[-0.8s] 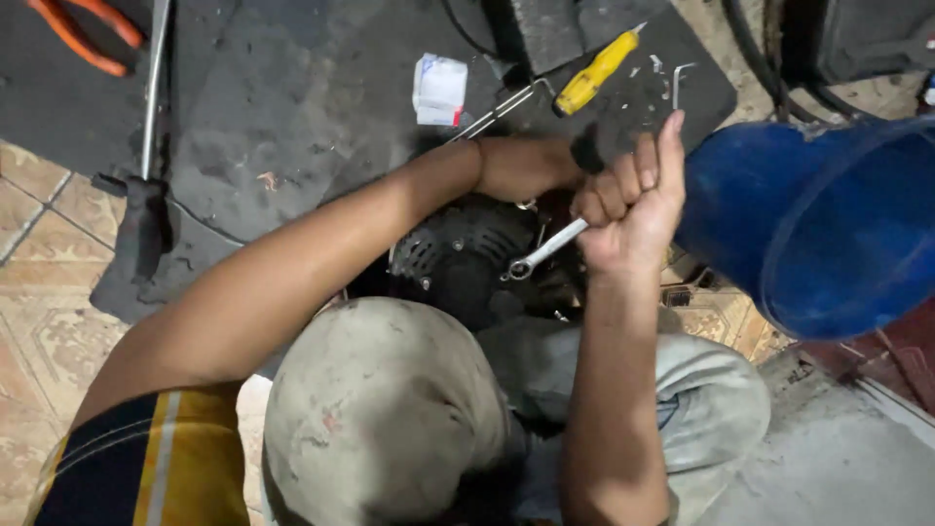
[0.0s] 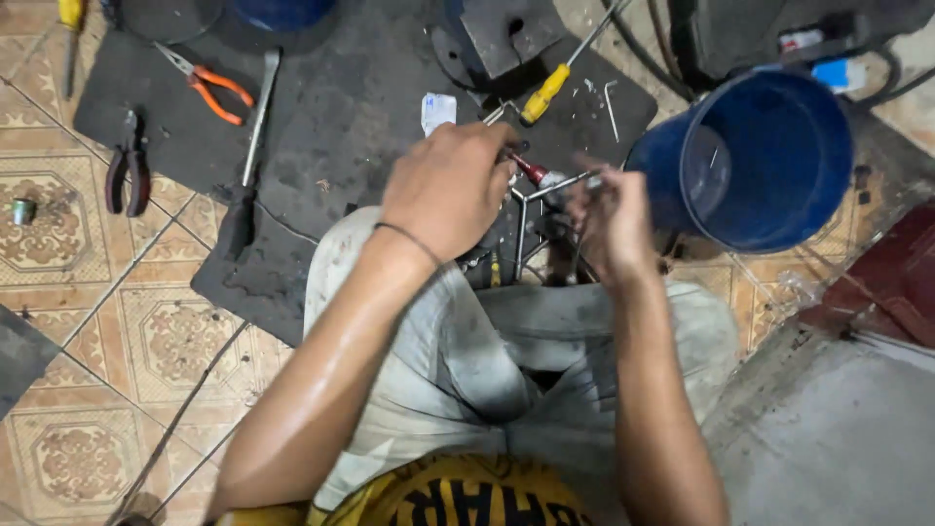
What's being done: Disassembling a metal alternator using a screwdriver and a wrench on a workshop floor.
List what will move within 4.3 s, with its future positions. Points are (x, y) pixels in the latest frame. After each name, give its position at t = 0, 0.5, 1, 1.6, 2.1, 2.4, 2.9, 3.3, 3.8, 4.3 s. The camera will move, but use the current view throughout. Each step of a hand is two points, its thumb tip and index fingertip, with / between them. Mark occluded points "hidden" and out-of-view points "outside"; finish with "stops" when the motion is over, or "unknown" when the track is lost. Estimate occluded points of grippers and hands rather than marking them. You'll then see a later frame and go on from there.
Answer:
silver combination wrench: (581, 234) (544, 232) (534, 257) (529, 251) (539, 243) (548, 240) (559, 222) (560, 221) (551, 180) (551, 171)
black metal alternator: (475, 234) (480, 201) (485, 198) (484, 195) (487, 194) (485, 195) (487, 199) (485, 191) (488, 191) (496, 193)
left hand: (506, 167)/(511, 152) (485, 177)/(486, 151) (478, 173)/(498, 146) (476, 172)/(501, 148) (471, 155)/(496, 150) (468, 165)/(510, 155) (496, 176)/(503, 162) (482, 150)/(516, 134) (495, 149)/(521, 127) (493, 156)/(522, 146)
right hand: (610, 170)/(573, 160) (533, 211)/(525, 224) (524, 211)/(514, 230) (514, 204)/(507, 231) (517, 201)/(514, 229) (516, 211)/(523, 235) (529, 207)/(531, 219) (539, 221)/(532, 205) (542, 197)/(551, 191) (517, 179)/(541, 189)

